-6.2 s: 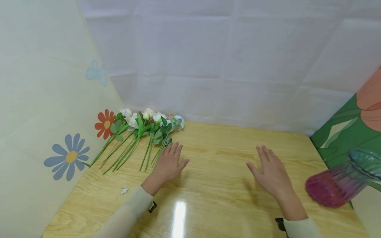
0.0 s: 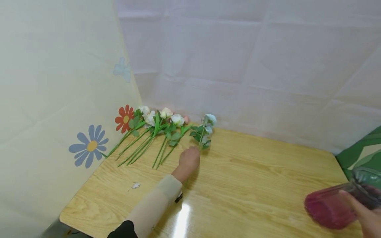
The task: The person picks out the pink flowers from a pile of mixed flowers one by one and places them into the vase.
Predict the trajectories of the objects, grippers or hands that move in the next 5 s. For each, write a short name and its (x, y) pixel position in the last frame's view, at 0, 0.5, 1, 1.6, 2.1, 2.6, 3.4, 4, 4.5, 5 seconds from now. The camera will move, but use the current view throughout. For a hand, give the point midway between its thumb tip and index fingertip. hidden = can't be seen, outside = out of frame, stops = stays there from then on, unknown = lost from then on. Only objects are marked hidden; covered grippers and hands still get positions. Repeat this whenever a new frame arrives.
purple glass vase: (341, 202) (332, 199) (323, 194) (316, 191) (311, 189) (306, 189) (297, 186) (291, 184) (285, 184) (280, 183)
pale blue rose: (202, 138) (203, 142) (205, 144) (211, 147) stops
pink tulip: (180, 136) (180, 136) (180, 136) (180, 136) (180, 136) (180, 137) (182, 137) (187, 136) (187, 127) (188, 123)
left hand: (203, 156) (205, 159) (206, 160) (195, 152) (186, 150) (184, 147) (186, 143) (189, 147) (191, 141) (193, 139)
right hand: (360, 186) (350, 182) (329, 179) (320, 180) (316, 180) (311, 179) (302, 177) (295, 177) (290, 176) (285, 176)

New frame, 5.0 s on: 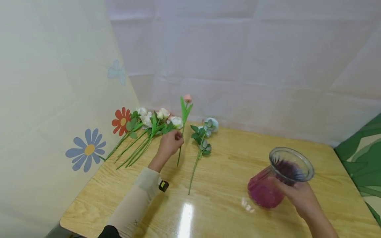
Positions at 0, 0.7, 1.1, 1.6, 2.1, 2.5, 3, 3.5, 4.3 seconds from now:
purple glass vase: (277, 179) (275, 180) (272, 180) (266, 179) (259, 180) (255, 180) (252, 179) stops
pink tulip: (184, 123) (193, 115) (198, 111) (207, 107) (220, 98) (226, 92) (246, 94) (256, 109) (261, 123)
left hand: (190, 138) (201, 132) (208, 130) (217, 129) (231, 121) (241, 117) (259, 121) (266, 134) (268, 148)
right hand: (283, 172) (279, 172) (277, 173) (270, 173) (264, 174) (260, 174) (255, 172) stops

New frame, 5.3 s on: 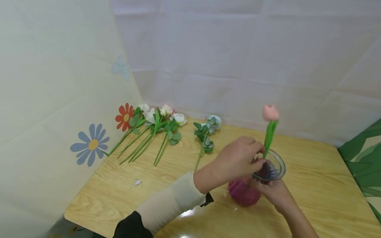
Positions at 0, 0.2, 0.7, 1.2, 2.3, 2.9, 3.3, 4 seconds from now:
pink tulip: (267, 144) (259, 150) (257, 156) stops
left hand: (272, 159) (269, 160) (250, 153) (226, 149) (188, 143) (177, 145) (174, 148) (171, 148)

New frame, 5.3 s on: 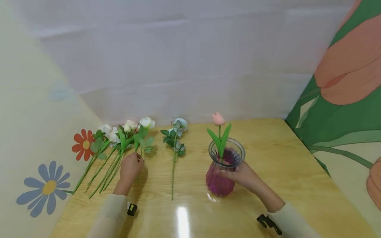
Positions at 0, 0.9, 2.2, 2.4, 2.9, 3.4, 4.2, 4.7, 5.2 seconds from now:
white rose: (143, 141) (157, 145) (163, 147) stops
pink tulip: (135, 140) (135, 140) (135, 140) (135, 140) (135, 140) (135, 140) (135, 140) (135, 140) (132, 148)
left hand: (148, 160) (164, 160) (172, 163) (173, 164) (173, 164) (158, 160) (141, 163) (144, 160) (143, 155)

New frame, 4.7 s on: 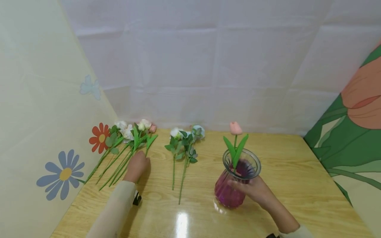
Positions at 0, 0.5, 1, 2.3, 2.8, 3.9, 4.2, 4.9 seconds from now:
pink tulip: (148, 148) (148, 147) (148, 147) (152, 145) (157, 142) (173, 131) (178, 128) (190, 120)
left hand: (154, 160) (154, 155) (154, 154) (156, 154) (164, 147) (182, 141) (187, 138) (199, 133)

